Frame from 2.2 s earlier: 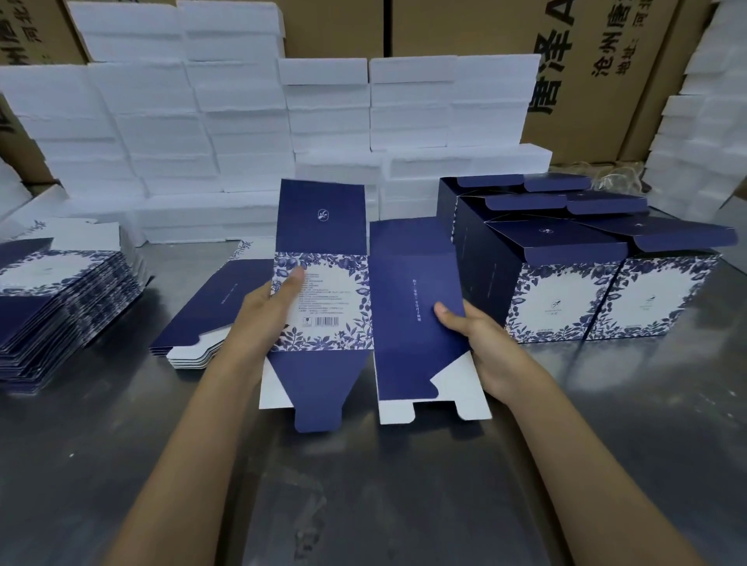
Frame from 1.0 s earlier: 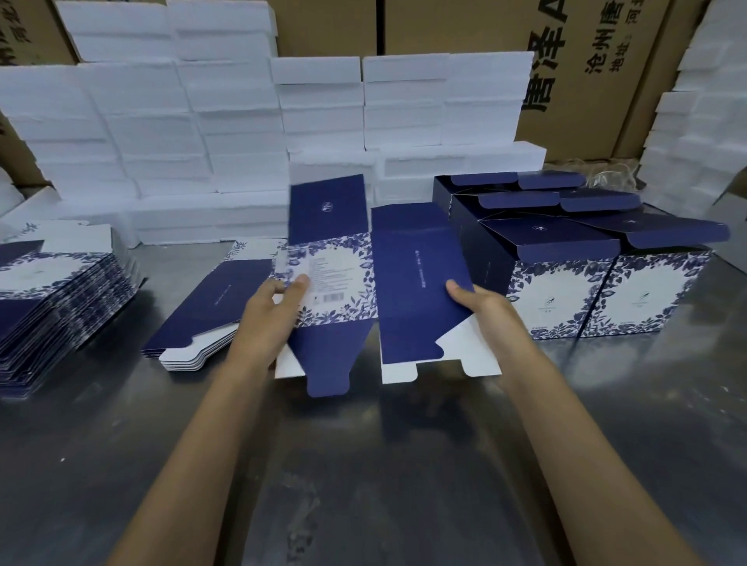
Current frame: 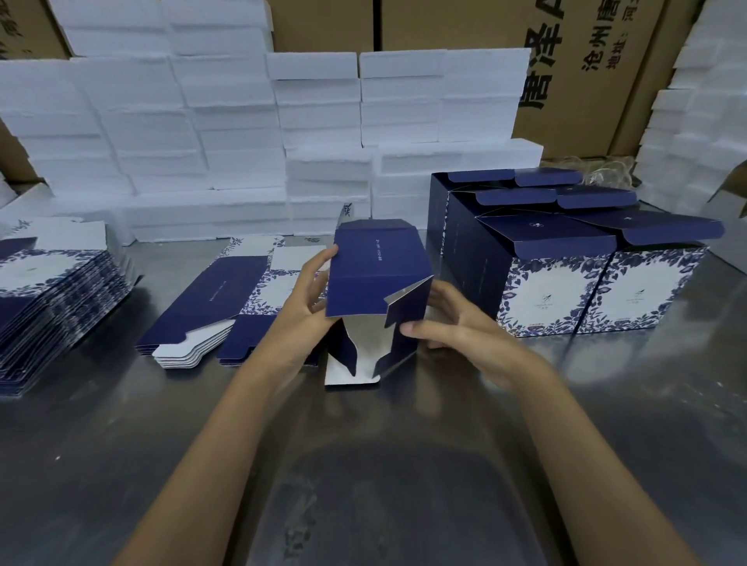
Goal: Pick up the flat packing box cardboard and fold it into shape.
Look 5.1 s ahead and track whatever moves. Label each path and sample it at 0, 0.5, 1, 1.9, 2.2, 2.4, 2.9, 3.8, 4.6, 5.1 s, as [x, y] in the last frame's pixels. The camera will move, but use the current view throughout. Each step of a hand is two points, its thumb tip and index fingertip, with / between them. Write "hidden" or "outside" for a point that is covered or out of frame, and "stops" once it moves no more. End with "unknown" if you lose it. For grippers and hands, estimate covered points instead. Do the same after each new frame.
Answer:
navy floral packing box: [373, 292] [360, 294] [362, 295] [371, 295] [372, 294] [372, 295] [373, 296] [379, 296] [389, 299] [391, 301]
left hand: [360, 300]/[343, 245] [335, 301]/[328, 245] [336, 298]/[328, 242] [333, 305]/[352, 263] [334, 301]/[349, 266] [335, 301]/[350, 264] [339, 299]/[351, 265] [334, 304]/[358, 266] [381, 297]/[381, 270] [386, 289]/[387, 279]
right hand: [403, 330]/[407, 283] [385, 342]/[404, 329] [390, 347]/[417, 349] [403, 344]/[427, 349] [406, 341]/[427, 350] [403, 337]/[431, 348] [408, 322]/[442, 336] [437, 277]/[453, 293] [397, 299]/[396, 271] [395, 290]/[394, 279]

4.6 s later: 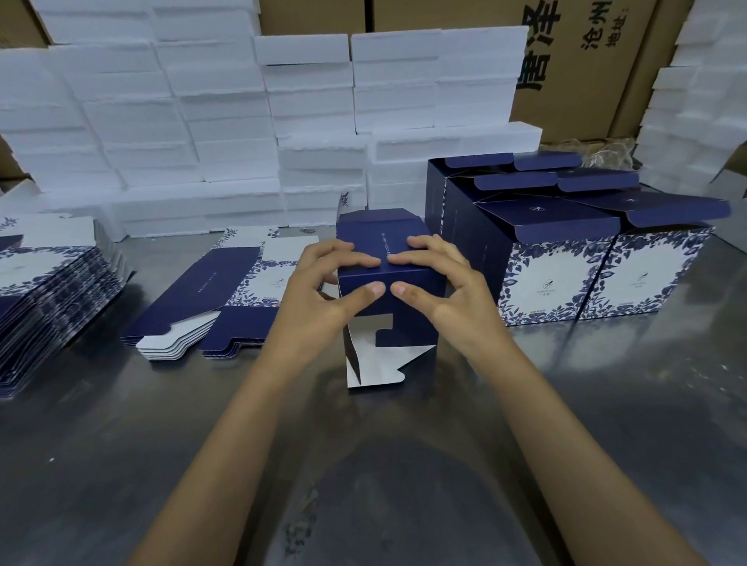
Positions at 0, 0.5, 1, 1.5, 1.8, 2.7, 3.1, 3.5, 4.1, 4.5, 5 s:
navy floral packing box: [386, 289] [388, 291] [386, 289] [377, 276] [352, 240] [376, 277] [386, 285] [391, 287] [390, 286] [388, 282] [382, 282]
left hand: [379, 287]/[377, 259] [383, 279]/[384, 268] [364, 281]/[366, 257] [340, 268]/[343, 242] [317, 278]/[307, 251] [342, 268]/[338, 247] [367, 283]/[370, 265] [386, 280]/[388, 274] [362, 278]/[369, 261] [351, 278]/[363, 261] [385, 313]/[375, 281]
right hand: [395, 289]/[393, 260] [393, 280]/[391, 268] [400, 280]/[394, 263] [416, 255]/[438, 227] [415, 265]/[408, 249] [406, 305]/[407, 244] [395, 290]/[394, 265] [398, 287]/[398, 270] [404, 285]/[399, 259] [415, 282]/[419, 233] [440, 277]/[421, 242]

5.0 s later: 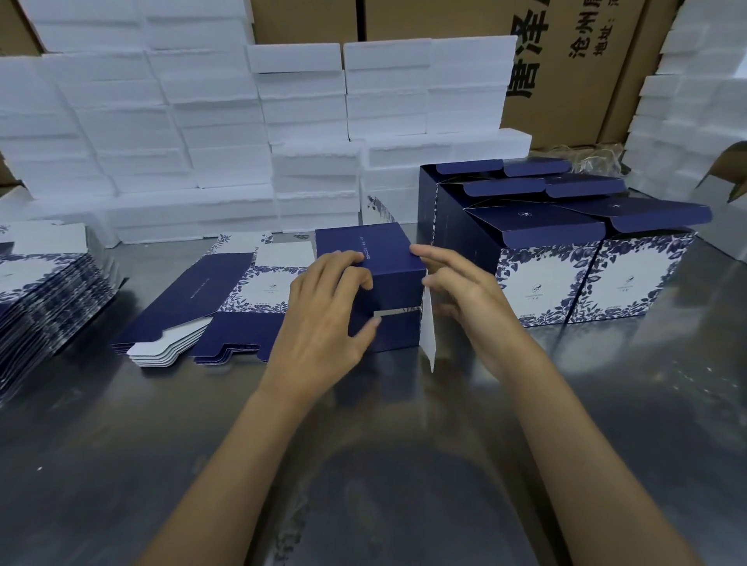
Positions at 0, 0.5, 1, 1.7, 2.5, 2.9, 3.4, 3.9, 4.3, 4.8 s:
navy floral packing box: [372, 287] [375, 284] [380, 285] [380, 284] [390, 290] [388, 293] [387, 295] [387, 295] [382, 298] [379, 306]
left hand: [376, 318]/[365, 286] [374, 310]/[353, 237] [367, 332]/[336, 244] [381, 316]/[332, 237] [311, 232]/[318, 226] [350, 267]/[333, 292] [340, 264]/[316, 278] [347, 244]/[336, 265] [339, 234]/[329, 258] [355, 266]/[345, 233]
right hand: [430, 283]/[411, 248] [381, 335]/[394, 279] [388, 301]/[409, 278] [389, 294]/[408, 277] [455, 243]/[436, 235] [393, 267]/[426, 227] [398, 275]/[420, 234] [401, 277]/[420, 233] [409, 251]/[409, 228] [405, 272]/[443, 288]

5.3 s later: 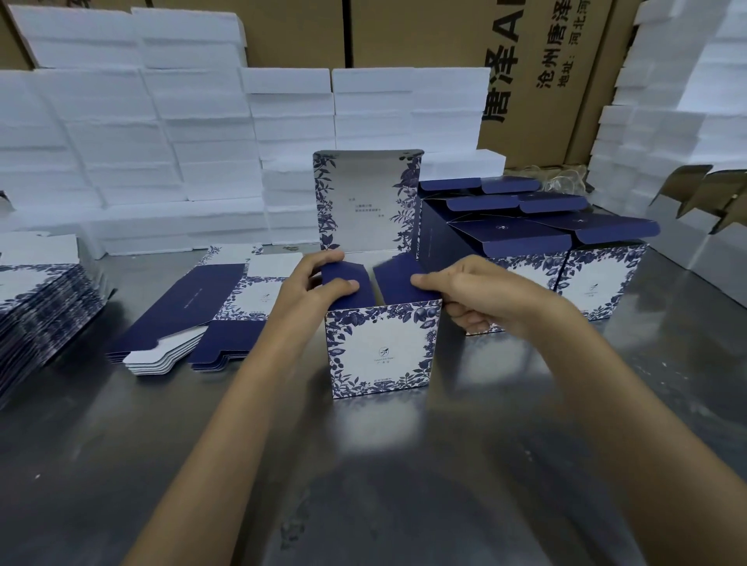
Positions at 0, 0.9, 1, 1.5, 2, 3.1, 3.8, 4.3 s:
navy floral packing box: [378, 316] [382, 322] [384, 324] [389, 333] stops
left hand: [359, 281]/[349, 251] [346, 276]/[330, 235] [335, 265]/[335, 244] [351, 262]/[361, 257] [351, 255]/[349, 272] [386, 285]/[386, 293] [372, 330]/[372, 307] [364, 327]/[362, 305]
right hand: [411, 277]/[458, 288] [415, 253]/[410, 234] [433, 253]/[414, 235] [389, 256]/[384, 264] [382, 257]/[388, 270] [397, 335]/[394, 304] [403, 326]/[399, 306] [411, 320]/[404, 297]

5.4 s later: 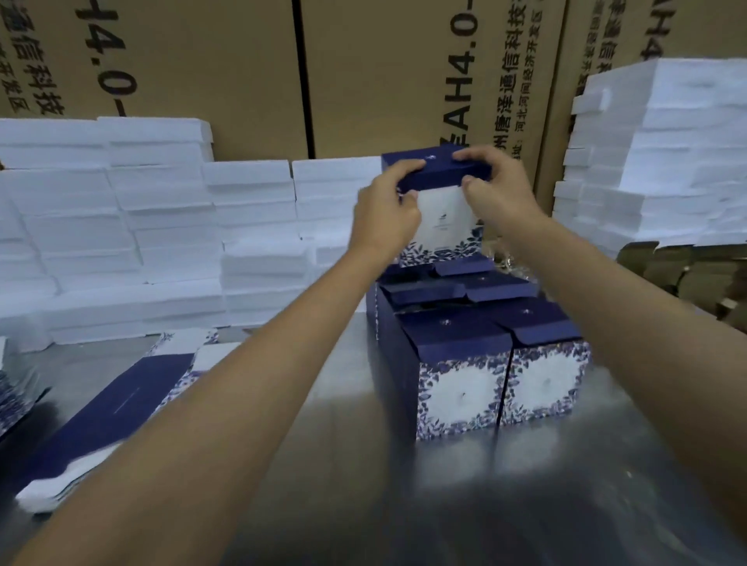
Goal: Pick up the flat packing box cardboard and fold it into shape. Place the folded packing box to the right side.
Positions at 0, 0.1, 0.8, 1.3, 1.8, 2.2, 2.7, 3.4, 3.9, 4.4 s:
navy floral packing box: [434, 204] [454, 212] [460, 231] stops
navy floral packing box: [169, 397] [169, 397] [169, 397] [169, 397] [169, 397] [165, 402] [141, 398] [282, 341] [287, 351] [271, 364]
left hand: [408, 196]/[422, 163] [430, 206]/[443, 169] [442, 242]/[445, 184] [392, 249]/[389, 213] [221, 415]/[220, 382] [228, 424]/[175, 390] [208, 397]/[165, 361] [235, 399]/[216, 363] [162, 372]/[215, 367] [252, 417]/[186, 351]
right hand: [466, 180]/[452, 154] [481, 185]/[467, 162] [475, 219]/[473, 183] [387, 240]/[366, 237] [269, 425]/[262, 420] [268, 428]/[263, 418] [262, 401]/[251, 400] [333, 376]/[328, 352] [351, 370]/[356, 347] [352, 360]/[310, 370]

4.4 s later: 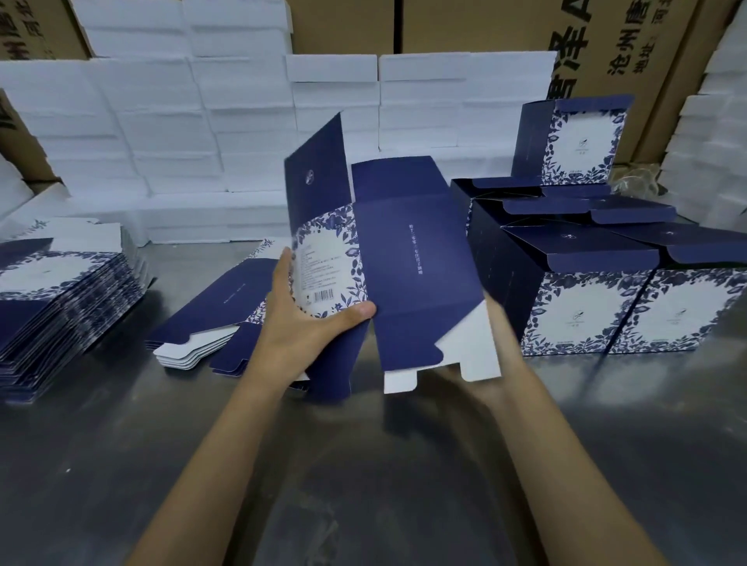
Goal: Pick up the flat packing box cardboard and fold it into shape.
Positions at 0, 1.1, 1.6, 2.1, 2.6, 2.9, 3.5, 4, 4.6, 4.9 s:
navy floral packing box: [368, 268] [374, 321] [375, 307] [395, 290] [409, 305] [401, 312] [377, 300] [380, 295] [385, 298] [377, 300]
left hand: [372, 306]/[293, 244] [300, 285]/[309, 290] [296, 276]/[309, 285] [330, 297]/[340, 272] [378, 343]/[380, 261] [377, 330]/[377, 266] [368, 308]/[348, 265] [368, 303]/[347, 271] [374, 306]/[353, 271] [359, 312]/[359, 270]
right hand: [463, 266]/[415, 273] [434, 323]/[419, 323] [454, 295]/[437, 302] [489, 270]/[448, 273] [474, 288]/[439, 291] [487, 291]/[456, 293] [399, 329]/[414, 287] [393, 314]/[414, 297] [403, 306]/[427, 305] [402, 348]/[435, 354]

